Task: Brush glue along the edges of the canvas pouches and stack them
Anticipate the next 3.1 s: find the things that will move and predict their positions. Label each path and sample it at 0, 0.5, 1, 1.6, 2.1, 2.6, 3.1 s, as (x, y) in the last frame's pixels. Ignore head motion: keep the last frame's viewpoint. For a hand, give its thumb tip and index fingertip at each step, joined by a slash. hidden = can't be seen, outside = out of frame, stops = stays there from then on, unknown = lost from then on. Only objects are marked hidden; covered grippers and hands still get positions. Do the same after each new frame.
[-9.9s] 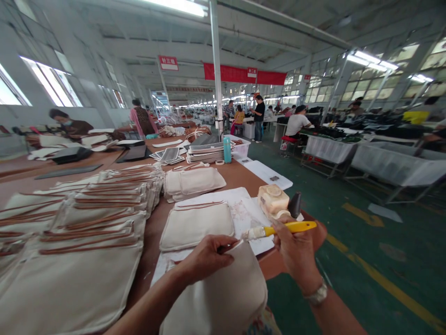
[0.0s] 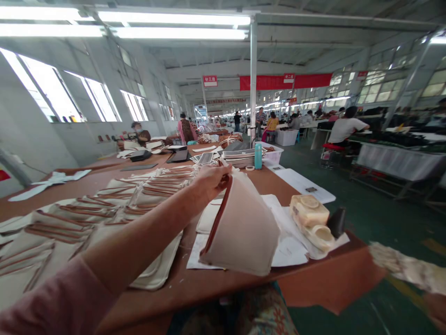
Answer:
yellow-handled glue brush: hidden hidden (369, 289) (386, 300) outside (418, 309) (386, 266)
cream canvas pouch with brown trim: (242, 228) (229, 241) (234, 237) (243, 239) (231, 251) (263, 264) (272, 265)
left hand: (234, 162)/(229, 168) (204, 241)/(215, 238) (220, 256)/(230, 255) (250, 247)/(250, 244) (267, 264)/(256, 268) (273, 245)/(265, 248) (285, 243)/(289, 247)

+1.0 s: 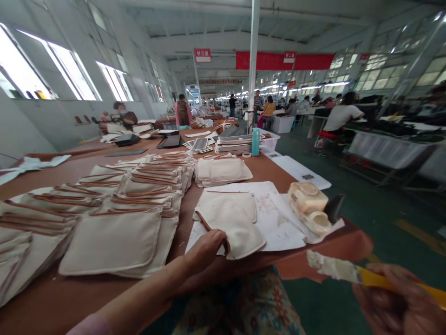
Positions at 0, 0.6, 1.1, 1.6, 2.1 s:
yellow-handled glue brush: (376, 279) (407, 296) outside outside (400, 258)
cream canvas pouch with brown trim: (232, 226) (243, 229) (231, 242) (265, 255) (272, 254)
left hand: (219, 245)/(229, 244) (251, 237)/(251, 234) (270, 256)/(259, 259) (277, 236)/(268, 239) (288, 233)/(291, 236)
right hand: (380, 271)/(379, 276) (387, 278)/(380, 282) (352, 308)/(346, 317) (421, 290)/(410, 293) (399, 253)/(395, 260)

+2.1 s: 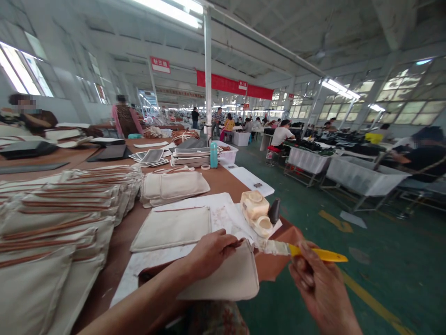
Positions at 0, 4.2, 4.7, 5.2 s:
yellow-handled glue brush: (303, 251) hidden hidden (294, 257)
cream canvas pouch with brown trim: (220, 276) (11, 291) stops
cream canvas pouch with brown trim: (173, 228) (173, 237) (174, 238) (177, 246)
left hand: (233, 249)/(236, 252) (181, 228)/(179, 223) (186, 223)/(185, 220) (198, 246)/(192, 239)

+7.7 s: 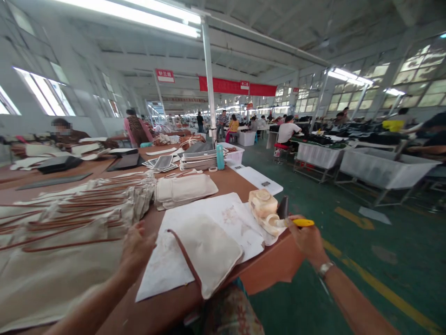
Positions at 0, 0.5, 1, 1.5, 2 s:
yellow-handled glue brush: (293, 223) (283, 224) (283, 227) (282, 231) (281, 239)
cream canvas pouch with brown trim: (207, 249) (205, 245) (205, 220) (199, 277) (209, 295)
left hand: (158, 231)/(150, 220) (195, 274)/(209, 270) (198, 214)/(201, 208) (213, 234)/(208, 244) (222, 251)/(219, 264)
right hand: (287, 218)/(288, 221) (279, 225)/(280, 226) unknown

